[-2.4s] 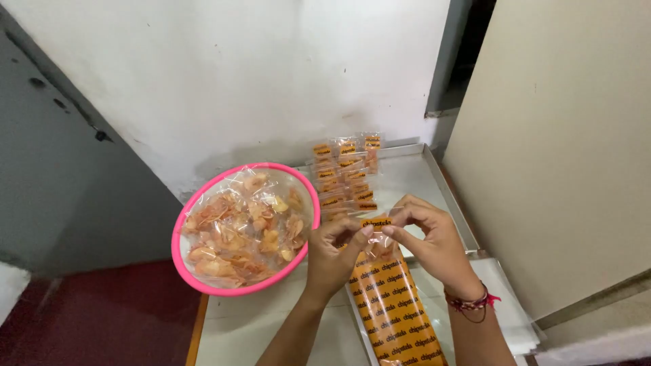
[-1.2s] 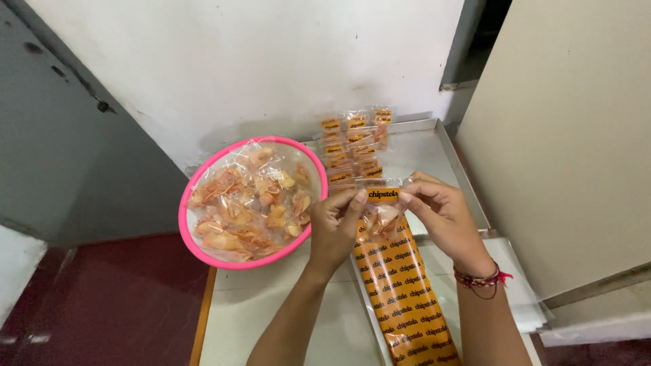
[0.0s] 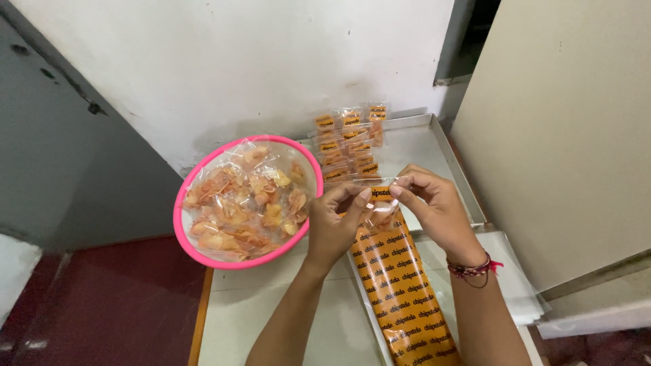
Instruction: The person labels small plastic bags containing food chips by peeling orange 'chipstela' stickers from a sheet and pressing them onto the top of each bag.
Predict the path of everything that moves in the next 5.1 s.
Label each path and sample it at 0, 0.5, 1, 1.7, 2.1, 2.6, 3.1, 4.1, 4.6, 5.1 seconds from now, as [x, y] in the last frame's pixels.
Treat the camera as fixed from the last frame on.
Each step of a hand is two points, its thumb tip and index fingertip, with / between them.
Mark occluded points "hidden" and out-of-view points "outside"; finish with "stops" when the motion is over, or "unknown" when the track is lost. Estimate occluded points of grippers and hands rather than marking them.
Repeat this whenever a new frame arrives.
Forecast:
small labeled plastic bag of chips: [379, 206] [372, 210] [363, 207] [398, 129] [385, 134] [379, 133] stops
folded orange chipstela sticker sheet: [401, 295] [401, 295] [401, 295] [401, 295] [401, 295] [401, 295] [401, 295] [385, 254] [383, 150] [359, 169]
left hand: [369, 188]/[373, 194] [359, 187]/[367, 199] [353, 181]/[366, 194] [376, 231]/[361, 193] [377, 231]/[360, 193] [368, 234]/[352, 195] [360, 232]/[354, 189] [371, 206]/[331, 145] [418, 235]/[378, 176] [374, 221]/[370, 183]
right hand: [391, 186]/[387, 198] [389, 186]/[382, 200] [382, 204]/[378, 187] [411, 132]/[414, 125] [400, 138]/[404, 133] [392, 140]/[395, 133] [406, 131]/[412, 127] [420, 226]/[420, 199] [404, 141]/[450, 111] [392, 169]/[419, 133]

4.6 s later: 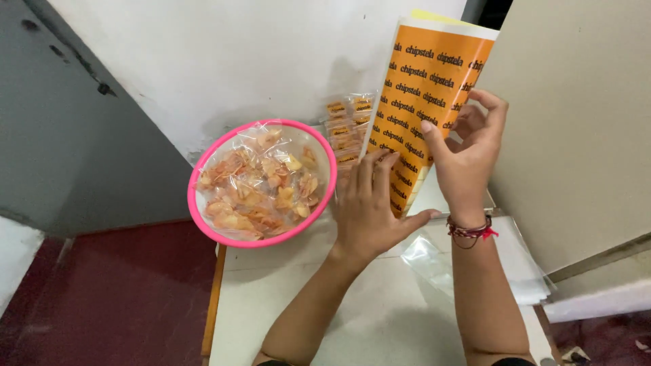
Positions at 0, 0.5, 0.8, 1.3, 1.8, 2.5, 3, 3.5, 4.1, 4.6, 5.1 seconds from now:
folded orange chipstela sticker sheet: [419, 117] [395, 136] [414, 137] [430, 130] [437, 131] [462, 116] [484, 108] [422, 137] [421, 138] [419, 135] [425, 136]
orange chipstela sticker with white back: hidden [378, 155] [378, 154] [393, 144] [394, 147] [416, 127] [438, 113] [377, 160] [373, 154] [368, 154] hidden
left hand: [434, 212]/[397, 154] [393, 198]/[389, 162] [395, 195]/[391, 153] [413, 201]/[396, 142] [413, 198]/[399, 142] [420, 213]/[404, 139] [408, 249]/[409, 155] [396, 186]/[376, 134] [385, 169]/[362, 133] [378, 164]/[363, 140] [383, 169]/[374, 148]
right hand: [424, 120]/[471, 91] [411, 148]/[438, 113] [427, 150]/[439, 113] [442, 139]/[459, 105] [443, 139]/[459, 111] [467, 130]/[486, 107] [490, 128]/[511, 99] [422, 156]/[437, 118] [423, 156]/[433, 124] [415, 157]/[427, 119] [423, 158]/[434, 121]

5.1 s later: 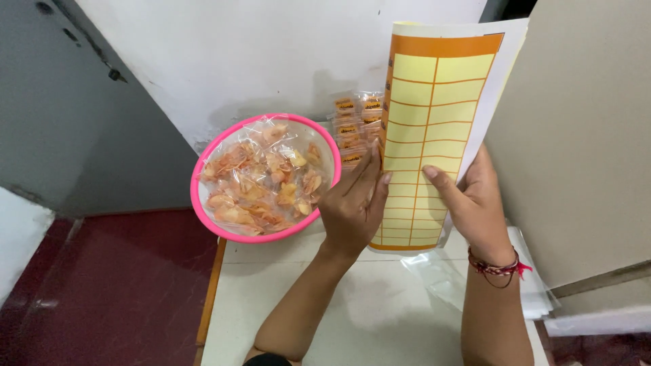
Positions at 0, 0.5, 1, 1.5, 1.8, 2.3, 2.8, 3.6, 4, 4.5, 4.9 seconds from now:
right hand: [430, 164]/[445, 126] [433, 166]/[449, 128] [428, 169]/[443, 128] [428, 172]/[440, 130] [429, 173]/[442, 130] [430, 174]/[442, 133] [430, 174]/[440, 134] [433, 173]/[447, 129] [430, 175]/[443, 131] [426, 175]/[438, 138] [421, 178]/[430, 142]

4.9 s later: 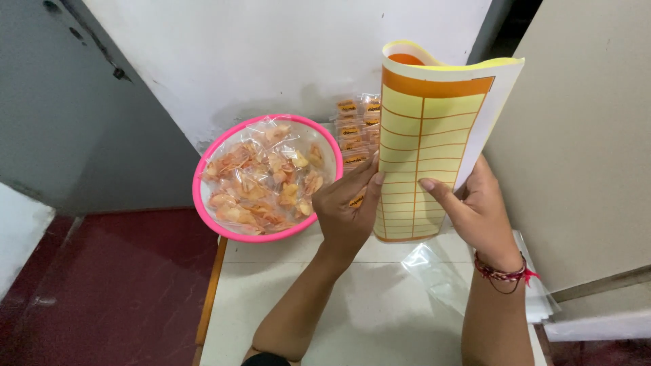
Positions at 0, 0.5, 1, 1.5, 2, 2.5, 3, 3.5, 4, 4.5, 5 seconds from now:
folded orange chipstela sticker sheet: [429, 148] [433, 151] [435, 153] [437, 156] [437, 154] [441, 150] [448, 147] [403, 117] [402, 120] [398, 119] [400, 113]
orange chipstela sticker with white back: hidden hidden hidden hidden [384, 168] [387, 172] [392, 169] [388, 171] [414, 170] [420, 170] [424, 169]
left hand: [381, 173]/[379, 157] [381, 176]/[386, 163] [382, 178]/[385, 164] [383, 177]/[387, 165] [390, 179]/[379, 153] [392, 184]/[383, 147] [397, 194]/[402, 167] [399, 185]/[373, 162] [418, 202]/[404, 158] [422, 197]/[411, 160] [417, 193]/[414, 163]
right hand: [424, 179]/[434, 144] [427, 178]/[437, 140] [430, 181]/[441, 142] [435, 183]/[444, 142] [436, 180]/[446, 144] [443, 175]/[450, 140] [449, 172]/[462, 137] [412, 188]/[420, 160] [412, 180]/[432, 142] [419, 176]/[440, 151] [421, 174]/[428, 163]

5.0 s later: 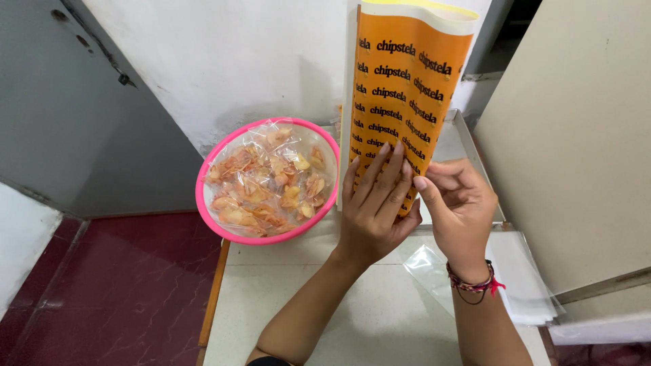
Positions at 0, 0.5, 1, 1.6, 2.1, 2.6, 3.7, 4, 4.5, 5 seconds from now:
folded orange chipstela sticker sheet: [397, 116] [392, 117] [392, 118] [396, 126] [398, 125] [397, 126] [379, 132] [379, 140] [386, 153] [392, 156]
orange chipstela sticker with white back: [421, 171] [418, 169] [420, 167] [422, 166] [414, 170] [415, 173] [403, 187] [403, 186] [407, 174] [411, 167]
left hand: [415, 194]/[411, 164] [407, 191]/[409, 162] [405, 192]/[409, 162] [410, 202]/[397, 156] [408, 199]/[389, 150] [409, 196]/[397, 158] [408, 200]/[363, 144] [412, 199]/[369, 146] [398, 207]/[379, 151] [397, 206]/[383, 146]
right hand: [419, 176]/[425, 165] [422, 172]/[419, 164] [424, 171]/[415, 162] [433, 169]/[423, 164] [426, 170]/[420, 170] [427, 174]/[419, 177] [414, 186]/[407, 192] [415, 185]/[409, 194] [423, 175]/[417, 183] [434, 168]/[428, 172]

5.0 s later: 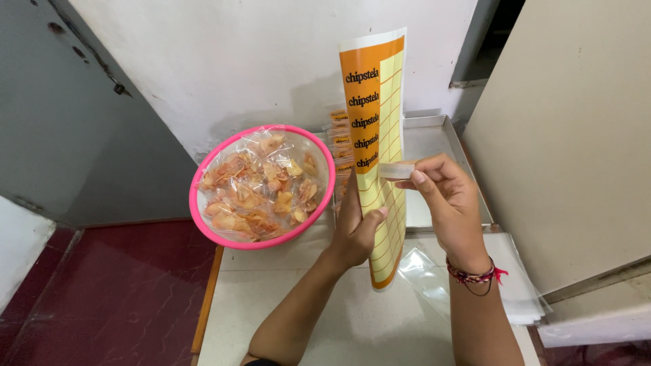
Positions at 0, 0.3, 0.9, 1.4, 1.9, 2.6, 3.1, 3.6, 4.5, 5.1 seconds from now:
folded orange chipstela sticker sheet: [378, 160] [386, 162] [393, 164] [387, 169] [396, 171] [398, 174] [403, 182] [400, 185] [407, 280] [384, 278]
orange chipstela sticker with white back: [397, 171] [403, 169] [409, 169] [407, 172] [412, 174] [414, 178] [422, 169] [418, 169] [460, 163] [388, 184]
left hand: [384, 208]/[369, 151] [387, 209]/[375, 151] [391, 211]/[381, 147] [395, 212]/[388, 146] [399, 216]/[396, 151] [398, 222]/[395, 151] [392, 221]/[391, 163] [388, 215]/[396, 186] [407, 262]/[419, 220] [404, 198]/[387, 165]
right hand: [418, 171]/[413, 175] [427, 169]/[420, 173] [431, 167]/[425, 170] [428, 169]/[426, 175] [432, 170]/[428, 177] [434, 172]/[431, 176] [442, 166]/[438, 169] [438, 167]/[435, 170] [479, 164]/[481, 170] [400, 183]/[399, 191]

